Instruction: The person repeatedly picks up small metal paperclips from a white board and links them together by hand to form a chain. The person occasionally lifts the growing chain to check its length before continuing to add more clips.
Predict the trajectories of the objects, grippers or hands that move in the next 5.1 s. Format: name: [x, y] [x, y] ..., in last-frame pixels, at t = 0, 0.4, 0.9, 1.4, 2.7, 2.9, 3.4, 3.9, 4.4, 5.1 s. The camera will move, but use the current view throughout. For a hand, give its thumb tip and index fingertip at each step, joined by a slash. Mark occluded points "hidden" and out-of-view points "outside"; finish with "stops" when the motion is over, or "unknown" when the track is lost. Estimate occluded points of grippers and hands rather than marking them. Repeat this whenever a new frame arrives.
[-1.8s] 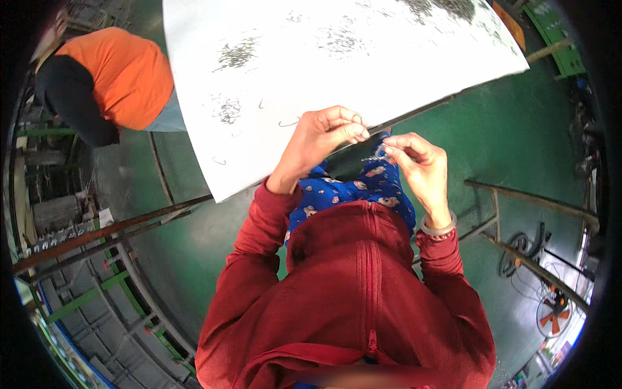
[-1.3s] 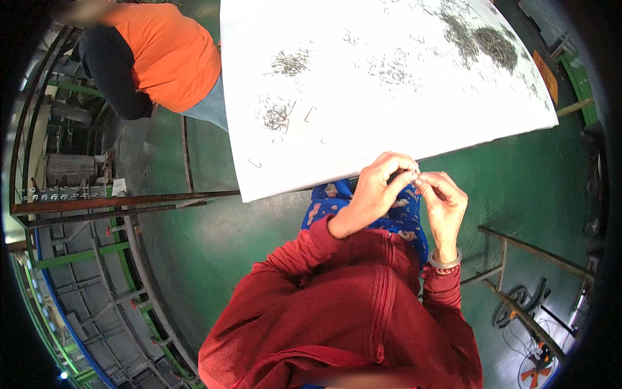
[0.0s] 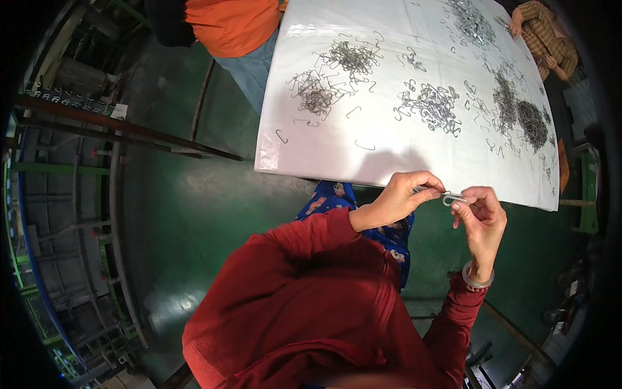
chain of linked metal clips: [442, 196] [445, 199] [426, 200] [415, 211] hidden hidden hidden [442, 196] [418, 204] [431, 212]
silver metal clip: [455, 198] [453, 198] [446, 205] [439, 208] hidden hidden hidden hidden hidden hidden
silver metal clip: hidden hidden hidden hidden hidden [398, 110] [446, 190] [446, 196] [446, 220] [462, 214]
left hand: [436, 194]/[439, 189] [437, 200]/[440, 193] [347, 92]/[342, 93] [345, 83]/[346, 80] [428, 212]/[432, 209] [424, 209]/[428, 206] [423, 194]/[425, 189] [431, 199]/[431, 195] [318, 91]/[308, 81] [313, 85]/[314, 81]
right hand: [455, 200]/[459, 191] [458, 195]/[460, 193] [453, 208]/[452, 194] [447, 211]/[450, 205] [429, 154]/[429, 145] [398, 120]/[397, 112] [451, 184]/[450, 182] [446, 202]/[462, 204] [445, 220]/[461, 227] [462, 218]/[475, 222]

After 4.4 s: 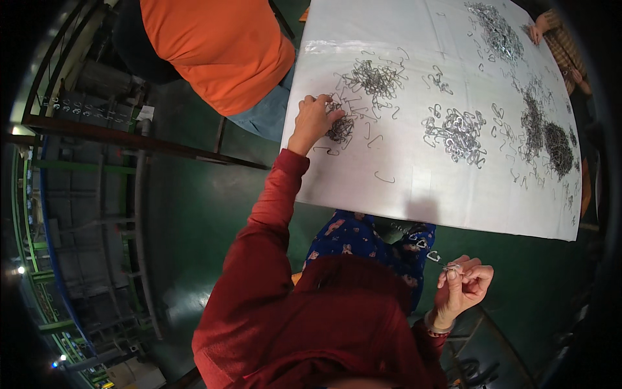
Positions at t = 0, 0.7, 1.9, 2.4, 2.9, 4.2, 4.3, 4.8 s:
chain of linked metal clips: [428, 250] [441, 256] [445, 256] [457, 261] [451, 254] [404, 240] [404, 240] [397, 238]
silver metal clip: [453, 268] [471, 263] [482, 266] [470, 254] hidden hidden hidden hidden
left hand: [339, 115]/[330, 103] [334, 109]/[336, 104] [361, 103]/[356, 100] [380, 107]/[381, 106] [454, 249]/[458, 247] [458, 261]/[460, 256] [459, 259]/[462, 254] [455, 263]/[461, 249]
right hand: [452, 269]/[467, 276] [470, 267]/[482, 271] [479, 270]/[493, 276] [469, 264]/[483, 265] [452, 255]/[463, 260] [492, 250]/[492, 243] [485, 258]/[486, 250] [476, 260]/[476, 259]

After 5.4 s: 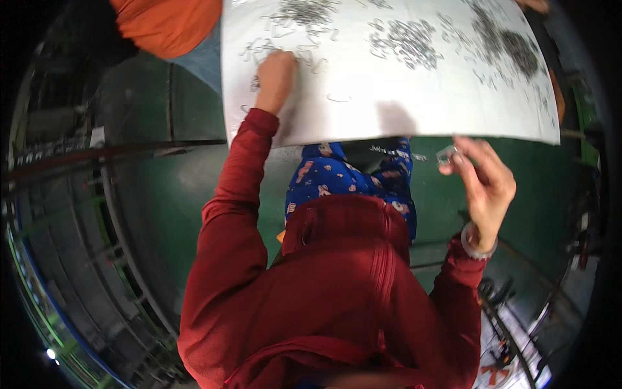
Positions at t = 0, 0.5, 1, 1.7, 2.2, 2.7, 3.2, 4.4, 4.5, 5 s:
chain of linked metal clips: [408, 156] [400, 139] [387, 130] [400, 141] hidden hidden hidden [427, 161] [429, 159] [420, 149]
silver metal clip: [447, 154] [444, 141] [443, 136] hidden hidden hidden hidden hidden hidden hidden
silver metal clip: hidden hidden hidden hidden hidden [446, 63] [473, 157] [470, 158] [469, 158] [461, 153]
thin wire hook: hidden [400, 87] [434, 112] [448, 134] [450, 148] [443, 156] [462, 143] [444, 159] [444, 158] hidden
left hand: [295, 61]/[290, 63] [397, 87]/[396, 88] [428, 111]/[431, 108] [442, 138]/[444, 132] [444, 150]/[449, 145] [436, 155]/[439, 150] [454, 148]/[456, 142] [271, 55]/[263, 56] [269, 54]/[263, 55] [260, 50]/[257, 51]
right hand: [458, 158]/[455, 139] [451, 143]/[453, 131] [449, 136]/[447, 125] [453, 143]/[453, 134] [456, 84]/[452, 87] [444, 65]/[444, 66] [482, 149]/[482, 141] [478, 157]/[478, 151] [478, 157]/[478, 151] [471, 153]/[473, 141]

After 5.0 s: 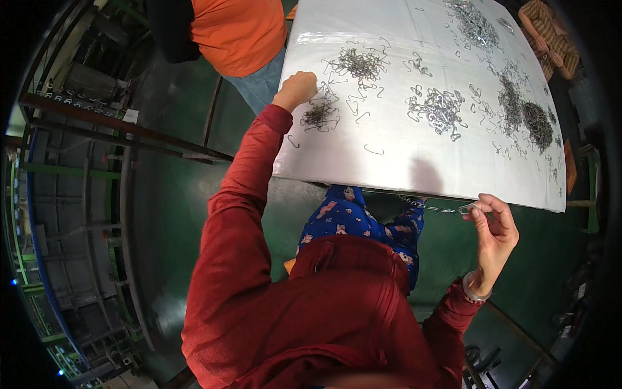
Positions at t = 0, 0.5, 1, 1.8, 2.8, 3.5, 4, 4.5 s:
chain of linked metal clips: [433, 208] [420, 209] [475, 204] [489, 308] outside outside outside hidden
thin wire hook: [316, 88] [461, 186] [517, 222] hidden hidden hidden hidden hidden
left hand: [313, 89]/[310, 89] [449, 190]/[449, 185] [508, 224]/[512, 219] unknown
right hand: [475, 209]/[478, 199] [469, 210]/[472, 200] [506, 230]/[519, 219] unknown

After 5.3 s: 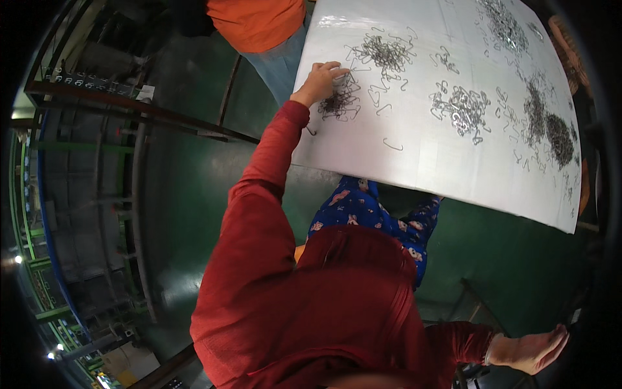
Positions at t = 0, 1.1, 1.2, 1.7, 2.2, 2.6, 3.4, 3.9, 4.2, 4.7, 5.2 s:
small clump of dark wire hooks: [336, 102] [323, 105] [323, 102] [342, 110] stops
left hand: [324, 85]/[347, 73] [322, 108]/[324, 99] [319, 106]/[320, 98] [326, 73]/[334, 69] [350, 88]/[356, 81] [334, 100]/[358, 94] [335, 82]/[358, 65] [360, 85]/[364, 80] [383, 82]/[383, 81] [347, 81]/[348, 81] [370, 86]/[370, 85]

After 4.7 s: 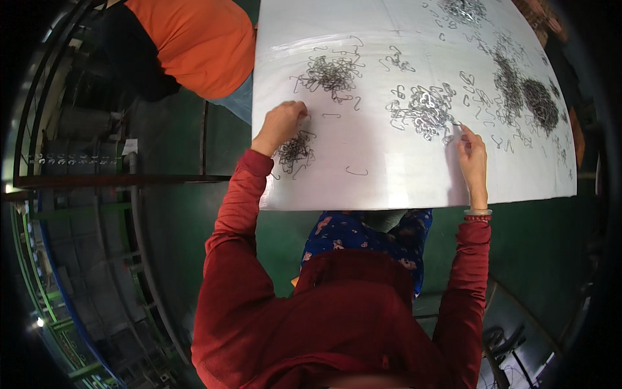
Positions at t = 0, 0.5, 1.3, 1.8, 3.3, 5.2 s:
silver metal clip: hidden hidden [453, 133] [423, 169] hidden [430, 234]
thin wire hook: hidden hidden [341, 96] [362, 128] [424, 174] [439, 226]
silver metal clip: hidden hidden hidden hidden [446, 136] [444, 224]
left hand: [301, 114]/[302, 113] [325, 112]/[325, 110] [338, 97]/[337, 95] [369, 125]/[368, 125] [419, 177]/[419, 173] [433, 227]/[435, 223]
right hand: [460, 141]/[462, 125] [465, 133]/[465, 121] [452, 136]/[452, 140] [430, 167]/[431, 158] [445, 138]/[450, 136] [437, 230]/[450, 230]

